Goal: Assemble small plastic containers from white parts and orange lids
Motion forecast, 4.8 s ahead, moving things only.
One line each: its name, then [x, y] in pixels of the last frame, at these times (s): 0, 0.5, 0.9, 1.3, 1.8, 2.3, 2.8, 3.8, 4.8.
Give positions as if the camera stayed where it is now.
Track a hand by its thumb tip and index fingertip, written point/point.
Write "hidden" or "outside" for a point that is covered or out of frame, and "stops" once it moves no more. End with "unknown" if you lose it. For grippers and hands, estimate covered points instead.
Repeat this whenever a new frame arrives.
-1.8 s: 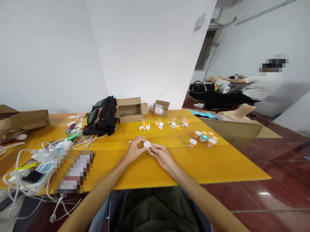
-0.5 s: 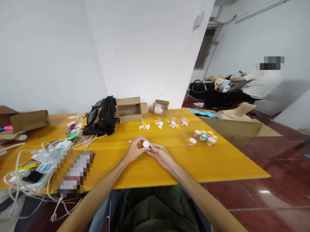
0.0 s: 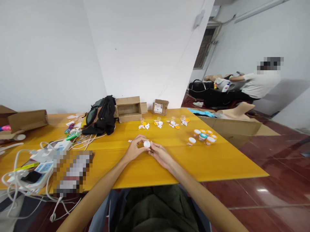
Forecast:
round white plastic container base: [147, 144] [147, 145] [146, 144] [147, 150] stops
left hand: [151, 148]/[149, 143] [151, 150]/[150, 144] [150, 149]/[150, 144] [150, 153]/[150, 151] [145, 152]/[148, 145] [133, 142]/[135, 141] [134, 144]/[137, 145] [134, 139]/[136, 141] [134, 138]/[138, 138]
right hand: [150, 144]/[146, 145] [150, 142]/[146, 145] [150, 141]/[145, 146] [154, 146]/[149, 150] [153, 145]/[150, 143] [142, 141]/[140, 137] [137, 143]/[135, 144] [139, 143]/[136, 142] [141, 143]/[137, 144]

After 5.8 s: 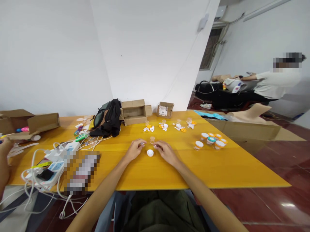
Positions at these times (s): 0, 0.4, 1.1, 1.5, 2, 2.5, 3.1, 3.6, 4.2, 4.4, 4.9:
small white plastic figure piece: [155, 146] [155, 146] [155, 145] [156, 144] [155, 144] [152, 143] [145, 141] stops
tiny white plastic connector: hidden hidden [134, 143] [135, 142] [134, 142] [136, 142] [137, 141] [142, 141] [142, 141] hidden hidden
left hand: [143, 145]/[148, 144] [141, 143]/[146, 141] [134, 144]/[137, 144] [135, 143]/[138, 144] [135, 142]/[138, 141] [135, 141]/[137, 139] [140, 142]/[139, 142] [146, 144]/[144, 140] [145, 143]/[144, 140] stops
right hand: [155, 147]/[151, 147] [155, 146]/[151, 146] [155, 146]/[151, 145] [156, 145]/[153, 143] [155, 145]/[151, 144] [152, 143]/[149, 144] [145, 142]/[144, 140] stops

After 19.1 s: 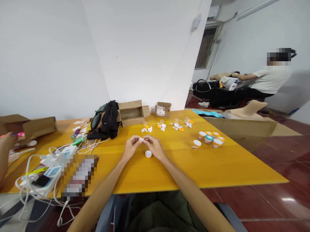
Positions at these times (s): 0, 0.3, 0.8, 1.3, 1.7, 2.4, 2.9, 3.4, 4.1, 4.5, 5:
round white plastic container base: [148, 154] [148, 154] [148, 154] [148, 154] [148, 154] [143, 145] stops
small white plastic figure piece: [141, 140] [142, 140] [142, 142] [142, 142] [148, 138] [150, 138] [146, 140] [145, 143] stops
left hand: [143, 141]/[141, 141] [143, 139]/[142, 142] [143, 139]/[142, 143] [143, 139]/[143, 143] [146, 142]/[146, 142] [145, 149]/[145, 146] stops
right hand: [142, 141]/[141, 141] [142, 142]/[139, 139] [141, 144]/[138, 141] [141, 144]/[138, 142] [147, 137]/[146, 137] [148, 136]/[150, 134] [145, 139]/[143, 143] [144, 143]/[140, 144] [144, 144]/[140, 146] stops

